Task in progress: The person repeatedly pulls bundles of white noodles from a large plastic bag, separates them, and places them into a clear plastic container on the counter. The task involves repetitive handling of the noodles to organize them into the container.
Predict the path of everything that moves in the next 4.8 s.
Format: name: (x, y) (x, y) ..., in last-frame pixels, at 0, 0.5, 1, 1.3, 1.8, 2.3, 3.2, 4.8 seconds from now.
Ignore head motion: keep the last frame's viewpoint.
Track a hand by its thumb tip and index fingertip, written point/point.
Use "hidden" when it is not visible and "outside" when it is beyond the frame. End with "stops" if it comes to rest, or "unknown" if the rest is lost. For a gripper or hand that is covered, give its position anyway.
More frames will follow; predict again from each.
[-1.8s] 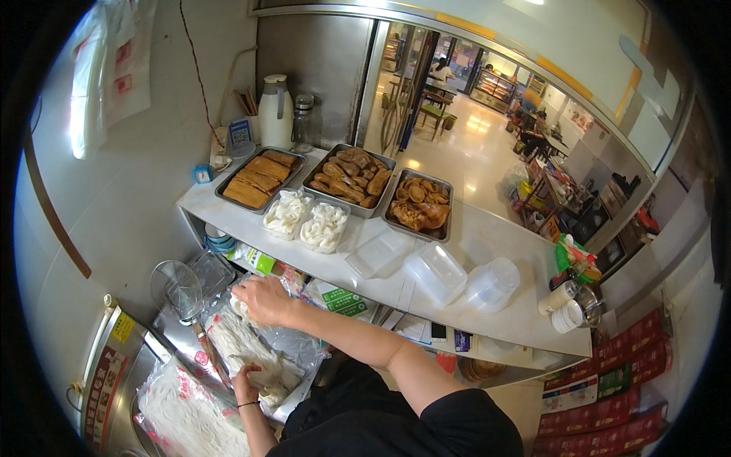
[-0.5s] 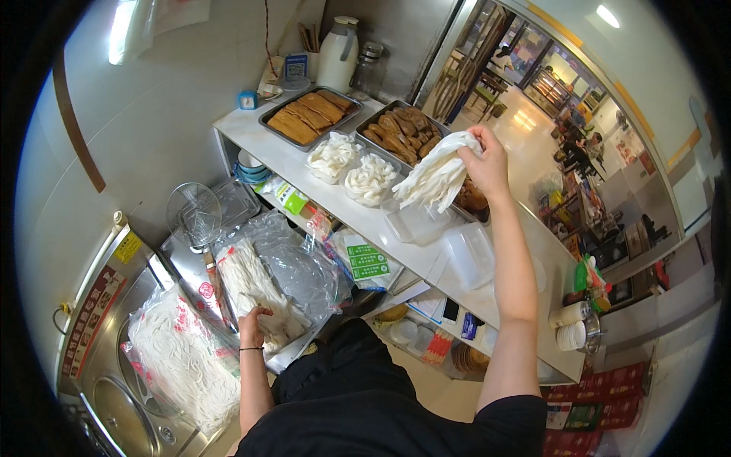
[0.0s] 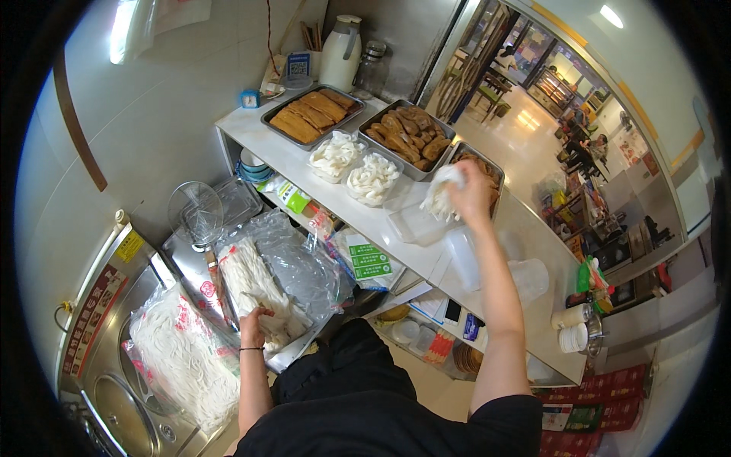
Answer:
thick bundle of white noodles: (441, 194) (417, 216) (413, 218) (417, 219) (411, 218) (417, 218) stops
right hand: (450, 186)/(456, 172) (446, 205)/(446, 198) (438, 203)/(436, 193) (443, 194)/(444, 186) (403, 223)/(402, 216) (306, 289)/(305, 285) (275, 313)/(277, 307) (281, 304)/(276, 297)

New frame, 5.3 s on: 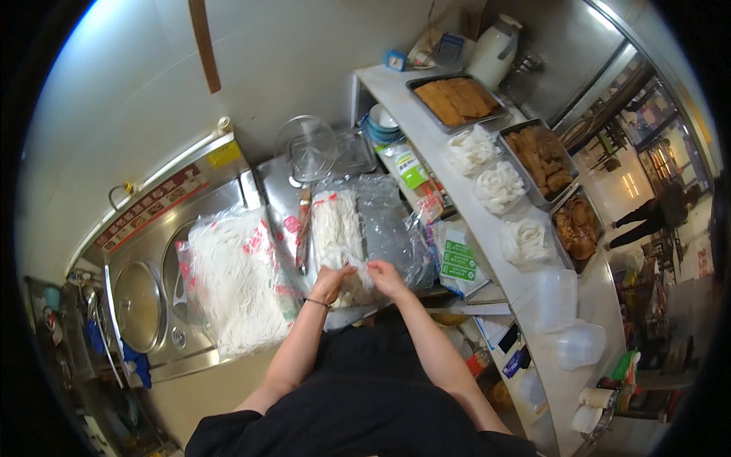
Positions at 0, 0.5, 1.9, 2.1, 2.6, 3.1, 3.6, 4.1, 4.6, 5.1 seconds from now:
handful of white noodles: (352, 278) (344, 279) (348, 281) (353, 278) (351, 279) (342, 272) (318, 269) (305, 267) (335, 267) (356, 280)
small bunch of white noodle strands: hidden hidden hidden hidden (373, 261) (378, 257) (384, 252) (389, 256) (401, 241) (482, 201)
left hand: (352, 270)/(350, 259) (346, 273)/(345, 269) (338, 271)/(344, 269) (344, 267)/(346, 273) (346, 269)/(355, 269) (320, 263)/(326, 263) (305, 263)/(310, 264) (291, 255)/(294, 257) (328, 260)/(332, 261) (351, 270)/(353, 274)
right hand: (367, 269)/(365, 265) (350, 277)/(353, 275) (363, 272)/(362, 277) (375, 259)/(372, 258) (391, 251)/(389, 251) (404, 247)/(401, 250) (425, 248)/(425, 252) (435, 252)/(435, 255) (417, 229)/(417, 228) (516, 178)/(511, 167)

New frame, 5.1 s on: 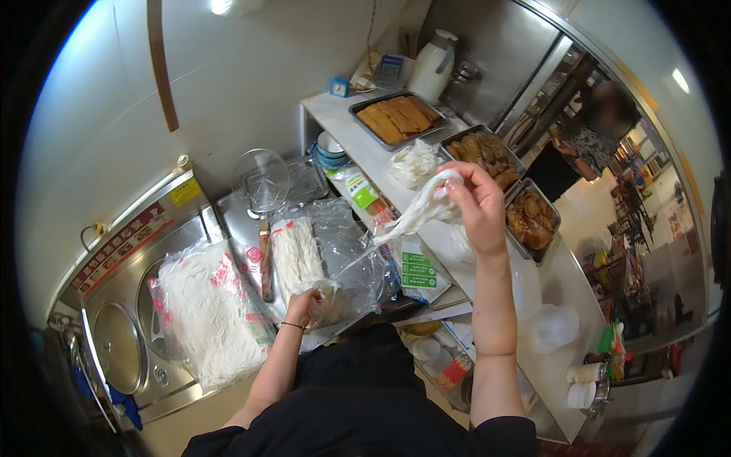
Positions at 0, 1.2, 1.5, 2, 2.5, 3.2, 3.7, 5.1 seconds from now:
small bunch of white noodle strands: (420, 208) (520, 215) (509, 231) (486, 238) hidden hidden hidden hidden
clear rectangular plastic container: (463, 243) (463, 243) (463, 243) (463, 243) (477, 245) (476, 242) (472, 235) (472, 230)
left hand: (316, 292)/(319, 296) (313, 294)/(315, 297) (311, 297)/(314, 298) (311, 297)/(314, 298) (310, 295)/(312, 296) (312, 294)/(314, 297) (312, 295)/(314, 297) (317, 284)/(327, 282)
right hand: (450, 182)/(445, 174) (538, 202)/(539, 199) (516, 220)/(518, 216) (490, 237)/(490, 227) (490, 265)/(496, 263) (497, 243)/(501, 232) (459, 226)/(476, 217) (328, 300)/(323, 286)

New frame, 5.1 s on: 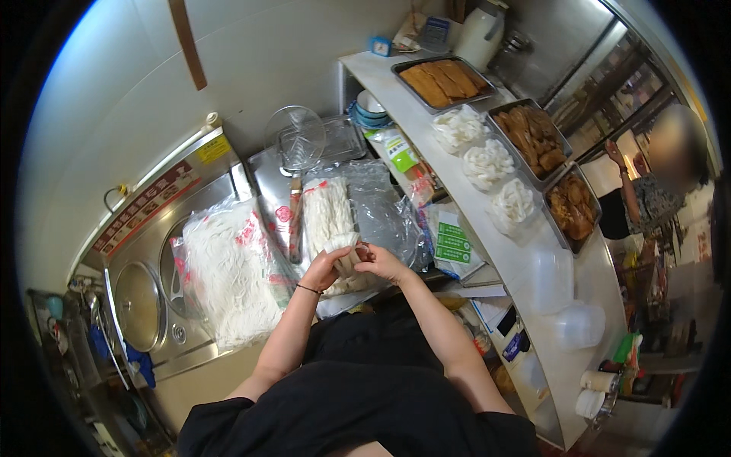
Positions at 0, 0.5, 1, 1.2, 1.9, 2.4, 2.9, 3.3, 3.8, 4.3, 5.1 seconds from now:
handful of white noodles: (345, 256) (342, 255) (341, 258) (341, 259) (343, 266) (332, 262) (324, 262) (332, 263) stops
long white noodle strand: hidden hidden hidden hidden hidden (374, 242) (398, 229) (408, 210) (476, 161) (598, 119) (554, 192)
left hand: (347, 248)/(357, 246) (347, 255)/(350, 250) (350, 254)/(350, 247) (351, 258)/(350, 249) (337, 254)/(337, 251) (312, 244)/(313, 243) (301, 245)/(305, 247) (325, 252)/(326, 257) stops
right hand: (357, 266)/(353, 250) (369, 249)/(366, 250) (362, 257)/(363, 254) (359, 254)/(365, 250) (354, 249)/(359, 246) (398, 227)/(402, 225) (425, 211)/(429, 205) (429, 194)/(427, 185) (504, 126)/(505, 115) (640, 86)/(639, 73) (565, 176)/(565, 176)

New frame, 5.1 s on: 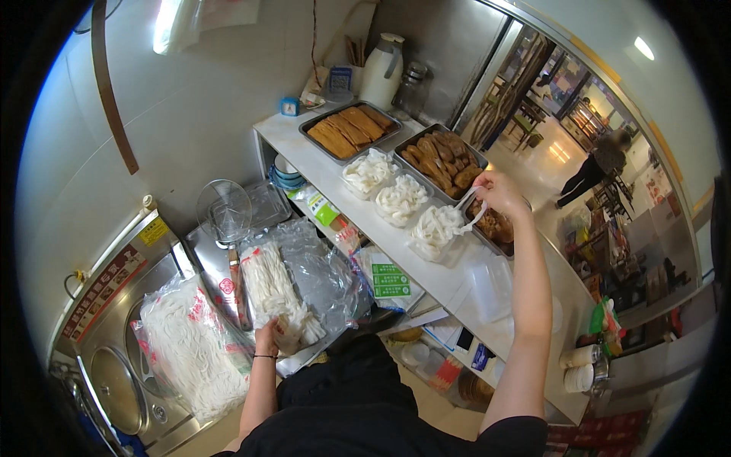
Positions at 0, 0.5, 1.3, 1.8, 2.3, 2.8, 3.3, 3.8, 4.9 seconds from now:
handful of white noodles: (286, 327) (287, 327) (286, 325) (287, 326) (283, 321) (290, 308) (348, 280) (333, 301) (296, 306)
long white noodle strand: (469, 208) (489, 183) (498, 150) (493, 137) (451, 154) (445, 117) (375, 166) (397, 166) (336, 209)
left hand: (275, 318)/(277, 323) (277, 318)/(280, 322) (278, 318)/(280, 321) (281, 324)/(286, 315) (267, 306)/(276, 300) (284, 298)/(289, 283) (364, 288)/(364, 273) (341, 295)/(344, 280) (299, 305)/(304, 303)
right hand: (477, 189)/(477, 189) (513, 142)/(514, 140) (534, 94)/(532, 90) (522, 74)/(521, 68) (475, 112)/(464, 113) (497, 70)/(476, 58) (411, 105)/(389, 101) (418, 106)/(402, 100) (359, 135)/(349, 128)

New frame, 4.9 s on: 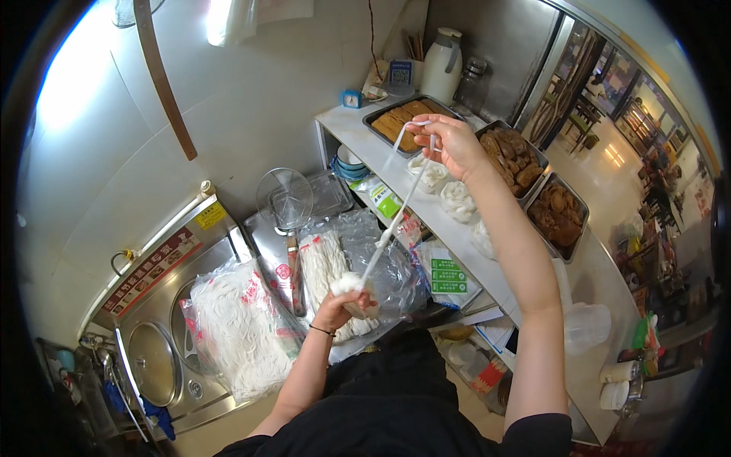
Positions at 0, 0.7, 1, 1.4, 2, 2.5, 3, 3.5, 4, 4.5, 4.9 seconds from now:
handful of white noodles: (354, 295) (333, 280) (330, 275) (328, 277) (309, 283) (317, 286) (343, 285) (358, 297) (357, 299) stops
long white noodle strand: (403, 200) (370, 252) (355, 269) (356, 269) (356, 266) (367, 261) (350, 272) (433, 238) (492, 211) (490, 207) hidden
left hand: (358, 294)/(363, 292) (332, 284)/(339, 279) (333, 283)/(340, 279) (327, 283)/(333, 278) (306, 277)/(312, 277) (316, 278)/(326, 277) (359, 286)/(357, 270) (371, 293)/(369, 285) (369, 294)/(367, 286) (366, 294)/(365, 286) (363, 294)/(361, 287)
right hand: (427, 127)/(417, 120) (382, 242)/(369, 237) (365, 273)/(355, 265) (367, 265)/(362, 265) (393, 270)/(390, 268) (407, 252)/(403, 252) (362, 280)/(354, 269) (472, 216)/(475, 204) (490, 211)/(490, 202) (489, 206)/(488, 198) (516, 206)/(511, 199)

